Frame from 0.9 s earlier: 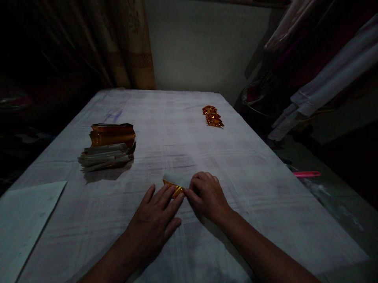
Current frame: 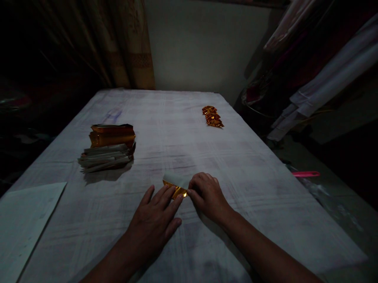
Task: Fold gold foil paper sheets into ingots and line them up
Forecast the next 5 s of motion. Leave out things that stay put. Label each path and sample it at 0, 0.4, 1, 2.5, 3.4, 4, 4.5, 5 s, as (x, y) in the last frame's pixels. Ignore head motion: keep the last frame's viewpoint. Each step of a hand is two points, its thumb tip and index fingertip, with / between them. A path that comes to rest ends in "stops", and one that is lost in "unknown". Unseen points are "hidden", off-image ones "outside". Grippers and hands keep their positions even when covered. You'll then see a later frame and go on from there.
gold foil paper sheet: (177, 186) (176, 187) (175, 190) (179, 188) (186, 190) (181, 190) (179, 191) (185, 191)
left hand: (179, 215)/(183, 198) (178, 212)/(184, 196) (169, 211)/(182, 202) (169, 190)/(167, 190) (180, 200)/(184, 191) (168, 211)/(173, 192) (161, 204)/(168, 189) (175, 196)/(174, 191)
right hand: (189, 190)/(191, 191) (188, 190)/(190, 190) (186, 191)/(184, 192) (187, 186)/(189, 186) (185, 206)/(187, 183) (184, 206)/(186, 181) (184, 206)/(183, 184) (194, 201)/(194, 184)

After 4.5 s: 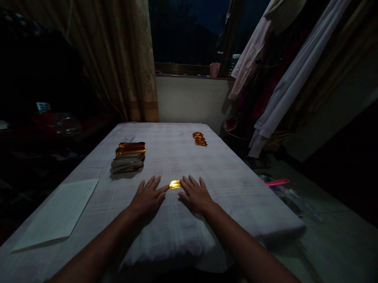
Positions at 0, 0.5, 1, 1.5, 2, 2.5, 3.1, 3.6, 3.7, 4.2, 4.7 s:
gold foil paper sheet: (175, 185) (179, 185) (180, 182) (180, 184) (179, 179) (180, 180) (179, 178) (174, 177) stops
left hand: (163, 193)/(168, 185) (172, 187)/(171, 186) (173, 186)/(177, 181) (181, 192)/(187, 187) (176, 187)/(180, 187) (177, 193)/(181, 191) (175, 194)/(178, 186) (176, 186)/(176, 187) (176, 186)/(176, 187) (173, 189)/(176, 186) (172, 190)/(176, 186)
right hand: (178, 193)/(178, 181) (186, 192)/(186, 182) (189, 191)/(186, 179) (189, 184)/(182, 175) (185, 185)/(185, 185) (184, 191)/(184, 190) (184, 189)/(182, 188) (179, 189)/(176, 183) (178, 193)/(175, 183) (178, 184)/(179, 187) (179, 184)/(180, 184)

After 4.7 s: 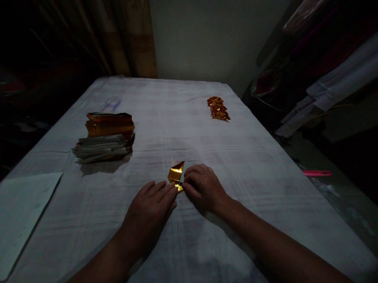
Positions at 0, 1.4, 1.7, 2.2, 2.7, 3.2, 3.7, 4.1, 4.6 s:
gold foil paper sheet: (177, 177) (183, 182) (185, 183) (182, 184) (178, 184) stops
left hand: (173, 200)/(180, 190) (173, 197)/(174, 197) (172, 193)/(174, 192) (168, 189)/(171, 191) (179, 209)/(186, 203) (179, 209)/(186, 195) (178, 208)/(187, 196) (178, 208)/(188, 196) (177, 207)/(184, 197)
right hand: (184, 183)/(185, 185) (202, 173)/(196, 171) (207, 182)/(196, 175) (188, 195)/(189, 194) (191, 198)/(187, 198) (189, 191)/(186, 190) (193, 189)/(188, 189) (189, 188)/(188, 189) (186, 189)/(186, 188)

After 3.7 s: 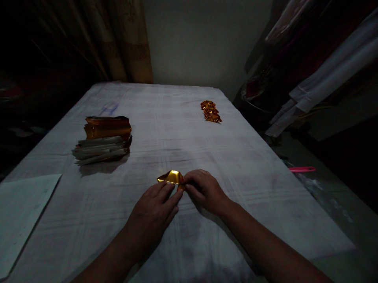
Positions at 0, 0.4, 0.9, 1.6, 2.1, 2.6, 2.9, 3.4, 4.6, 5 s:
left hand: (174, 203)/(183, 192) (174, 203)/(183, 192) (173, 202)/(180, 193) (154, 190)/(159, 184) (162, 187)/(162, 187) (162, 188)/(163, 186) (162, 188)/(164, 188) (160, 183)/(161, 182) (160, 181)/(167, 173) (161, 183)/(165, 175)
right hand: (188, 185)/(183, 185) (184, 185)/(183, 186) (182, 186)/(182, 185) (182, 191)/(180, 185) (184, 186)/(184, 183) (184, 187)/(183, 182) (183, 186)/(179, 184) (184, 179)/(184, 182) (175, 185)/(173, 168) (180, 183)/(177, 169)

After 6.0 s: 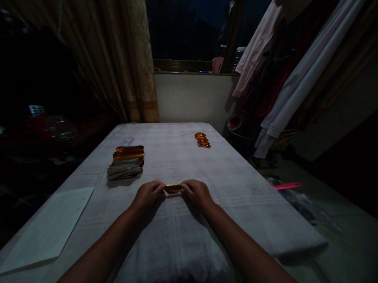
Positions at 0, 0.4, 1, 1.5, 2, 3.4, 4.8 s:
left hand: (164, 185)/(164, 193) (163, 188)/(161, 193) (171, 203)/(174, 200) (169, 206)/(175, 200) (161, 198)/(165, 191) (166, 201)/(170, 197) (168, 187)/(169, 182)
right hand: (182, 186)/(179, 189) (183, 188)/(180, 191) (174, 191)/(179, 190) (186, 183)/(186, 184) (178, 195)/(173, 191) (182, 202)/(181, 191) (178, 180)/(178, 180)

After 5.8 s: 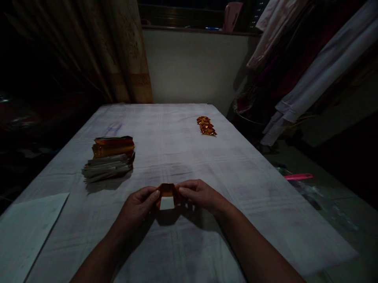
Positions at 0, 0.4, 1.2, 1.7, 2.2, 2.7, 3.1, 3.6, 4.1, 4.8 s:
gold foil paper sheet: (168, 196) (169, 196) (168, 196) (167, 190) (166, 187) (167, 188) (166, 184) (166, 189) (168, 190) (183, 173)
left hand: (164, 191)/(163, 196) (165, 193)/(166, 190) (161, 195)/(161, 195) (160, 192)/(162, 194) (158, 193)/(160, 184) (155, 191)/(160, 189) (156, 188)/(159, 185) (156, 190)/(158, 194) (158, 192)/(159, 200) (158, 189)/(157, 197)
right hand: (175, 190)/(173, 196) (174, 192)/(171, 192) (174, 193)/(172, 191) (176, 190)/(172, 187) (179, 190)/(171, 185) (177, 190)/(168, 185) (177, 187)/(168, 184) (177, 189)/(170, 192) (176, 188)/(172, 196) (195, 169)/(193, 172)

